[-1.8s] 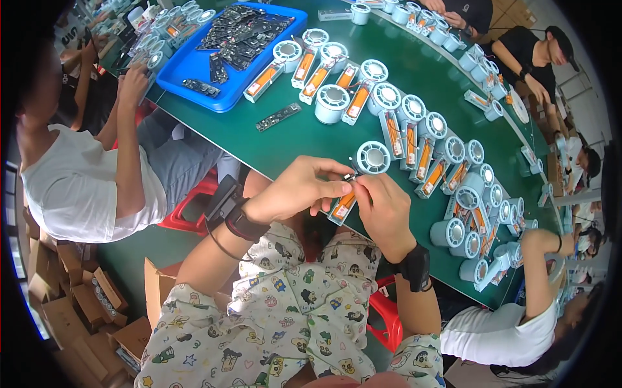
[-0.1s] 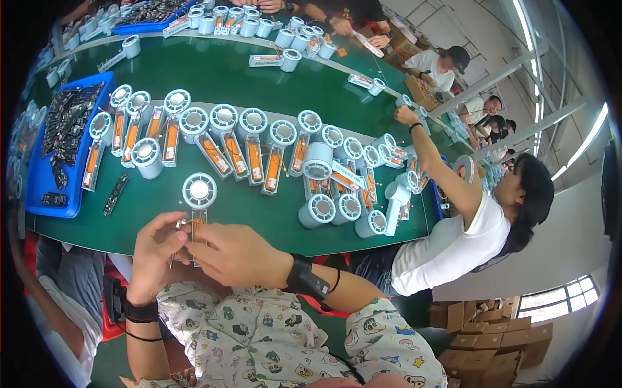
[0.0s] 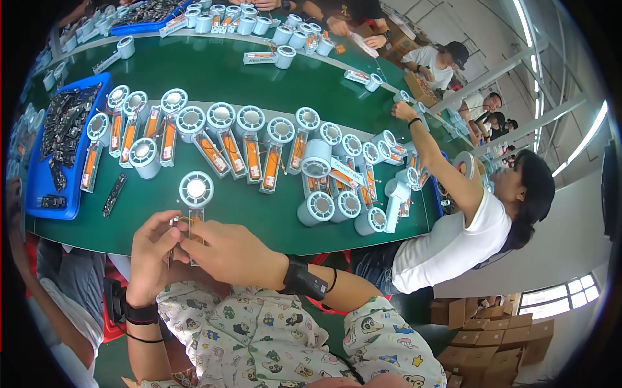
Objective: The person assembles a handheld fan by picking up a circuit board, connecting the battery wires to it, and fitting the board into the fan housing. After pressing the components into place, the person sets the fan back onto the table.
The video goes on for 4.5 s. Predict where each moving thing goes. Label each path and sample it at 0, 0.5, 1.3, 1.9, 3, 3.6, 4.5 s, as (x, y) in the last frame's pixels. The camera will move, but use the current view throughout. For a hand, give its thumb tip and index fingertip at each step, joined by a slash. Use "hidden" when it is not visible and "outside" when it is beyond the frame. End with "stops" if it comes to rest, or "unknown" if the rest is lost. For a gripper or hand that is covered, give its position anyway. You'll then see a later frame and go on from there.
narrow black circuit board: (176, 223) (182, 224) (190, 219) (188, 228) (188, 229) (178, 224) hidden
left hand: (179, 231)/(180, 213) (181, 227)/(187, 214) (192, 232)/(188, 210) (192, 234)/(191, 213) (188, 240)/(185, 217) (172, 234)/(176, 215) (179, 234)/(190, 223)
right hand: (197, 252)/(185, 244) (206, 251)/(193, 242) (202, 218)/(192, 205) (212, 224)/(188, 216) (196, 219)/(191, 206) (191, 224)/(189, 220) (199, 228)/(199, 219)

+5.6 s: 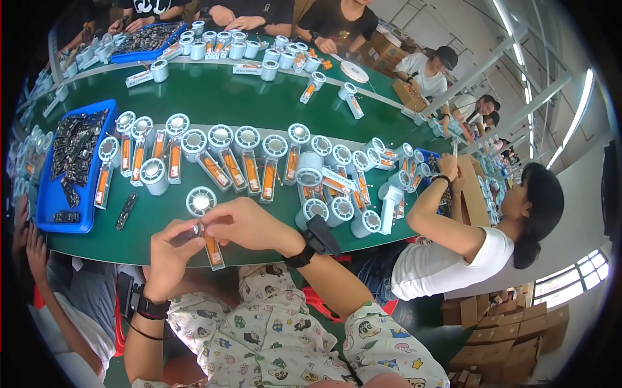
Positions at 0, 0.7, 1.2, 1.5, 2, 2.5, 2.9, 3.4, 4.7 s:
light blue handheld fan housing with orange battery: (206, 221) (208, 220) (208, 217) (205, 219) (209, 221) (202, 216) (200, 217) (195, 214) (142, 98)
narrow black circuit board: (192, 232) (200, 229) (202, 235) (201, 234) (224, 240) (213, 235) (214, 238) (214, 238) hidden
light blue handheld fan housing with orange battery: (321, 176) (321, 176) (321, 176) (321, 176) (321, 176) (321, 176) (321, 176) (321, 176) (309, 171)
left hand: (201, 244)/(199, 225) (216, 235)/(209, 224) (220, 234)/(212, 228) (218, 231)/(212, 224) (220, 226)/(217, 223) (213, 229)/(204, 223) (214, 226)/(210, 228) (217, 225)/(208, 225) (169, 215)/(168, 213)
right hand: (210, 230)/(204, 223) (222, 223)/(216, 218) (222, 217)/(219, 210) (224, 223)/(219, 215) (233, 229)/(227, 221) (222, 245)/(220, 225) (223, 249)/(223, 226) (226, 250)/(225, 225) (295, 174)/(297, 148)

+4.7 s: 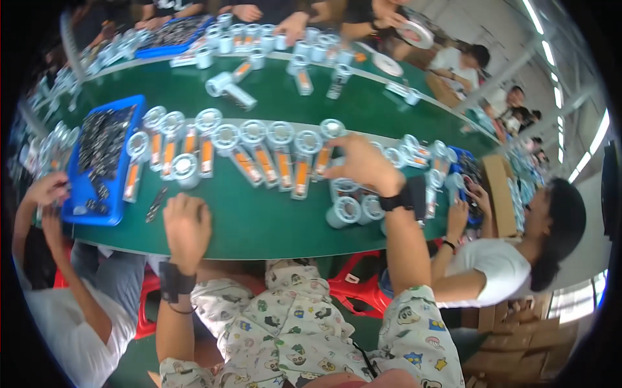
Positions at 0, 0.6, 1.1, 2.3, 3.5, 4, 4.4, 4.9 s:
light blue handheld fan housing with orange battery: (345, 170) (293, 203) (227, 215) (227, 207) (215, 202) stops
light blue handheld fan housing with orange battery: (300, 75) (300, 75) (300, 75) (223, 64) (255, 211) stops
narrow black circuit board: (155, 205) (155, 205) (155, 205) (155, 205) (157, 200) (250, 237) (232, 228) (235, 228)
left hand: (204, 207)/(202, 205) (260, 239)/(242, 216) (235, 235)/(220, 203) (236, 233)/(232, 219) (157, 212)/(148, 194) (261, 244)/(252, 225) (248, 230)/(240, 213) (246, 234)/(241, 212)
right hand: (331, 172)/(334, 145) (310, 200)/(318, 157) (246, 137)/(258, 122) (203, 74)/(212, 79) (253, 259)/(250, 235) (270, 234)/(268, 228) (268, 230)/(267, 218) (258, 229)/(253, 225)

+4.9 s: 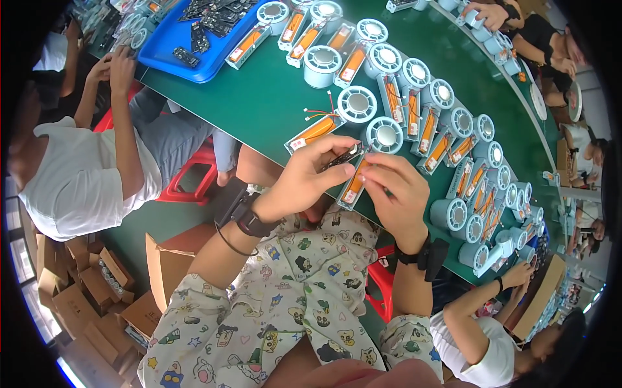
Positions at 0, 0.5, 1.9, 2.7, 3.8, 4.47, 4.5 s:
light blue handheld fan housing with orange battery: (371, 157) (371, 157) (368, 153) (359, 153) (365, 151) (371, 153) (371, 153)
narrow black circuit board: (343, 156) (352, 155) (285, 95) stops
handful of black circuit boards: hidden hidden outside (216, 3) (173, 23) (270, 100) (268, 99)
left hand: (348, 169)/(356, 143) (352, 167)/(360, 147) outside outside/(210, 6) outside/(160, 5) (300, 93)/(275, 59) (298, 93)/(274, 58)
right hand: (364, 171)/(364, 165) (372, 155)/(375, 151) (369, 158)/(374, 157) (354, 161)/(358, 159) (357, 156)/(363, 155) (366, 156)/(371, 155) (367, 156)/(371, 155)

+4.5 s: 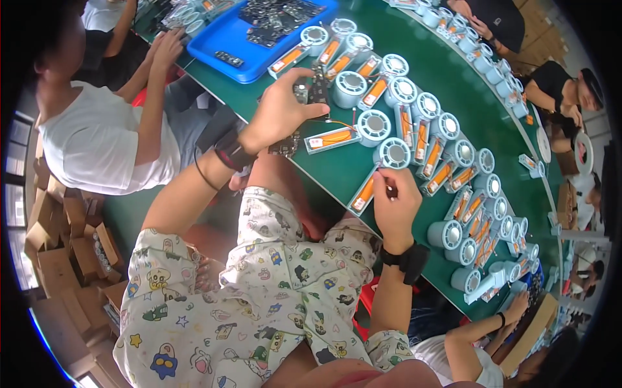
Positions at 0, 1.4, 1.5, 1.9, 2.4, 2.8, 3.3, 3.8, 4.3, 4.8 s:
handful of black circuit boards: (301, 107) (285, 105) stops
narrow black circuit board: hidden hidden (305, 54) (356, 164) (350, 163) (340, 172) (364, 175) (363, 177) stops
left hand: (325, 109)/(309, 76) (327, 74)/(320, 61) (323, 64)/(315, 53) (360, 178)/(361, 158) (356, 173)/(356, 150) (327, 177)/(341, 168) (353, 181)/(372, 166) (350, 179)/(373, 167) (355, 189)/(371, 170) (352, 186)/(373, 179)
right hand: (376, 174)/(380, 173) (377, 175)/(381, 172) (377, 176)/(381, 173) (382, 177)/(384, 170) (385, 176)/(387, 169) (392, 175)/(390, 170) (367, 180)/(375, 176) (368, 179)/(373, 176) (371, 183)/(377, 181) (370, 184)/(379, 181)

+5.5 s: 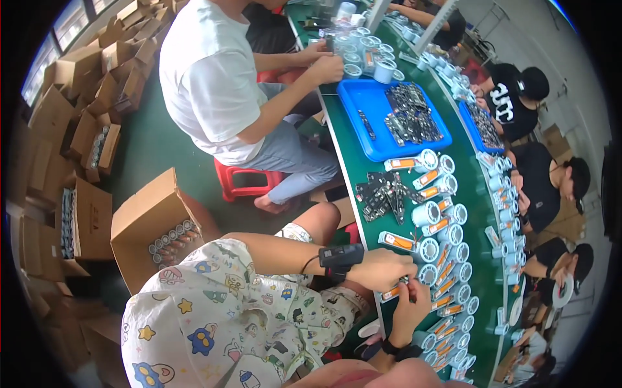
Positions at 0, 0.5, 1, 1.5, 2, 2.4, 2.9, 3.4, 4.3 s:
narrow black circuit board: (403, 279) (397, 275) (390, 271) (396, 279) (398, 282) stops
right hand: (401, 285)/(409, 282) (403, 287)/(411, 284) (393, 294)/(403, 291) (403, 296)/(412, 295) (404, 291)/(412, 287) (405, 295)/(412, 289) (408, 295)/(418, 292) (405, 295)/(414, 294) (414, 287)/(424, 282)

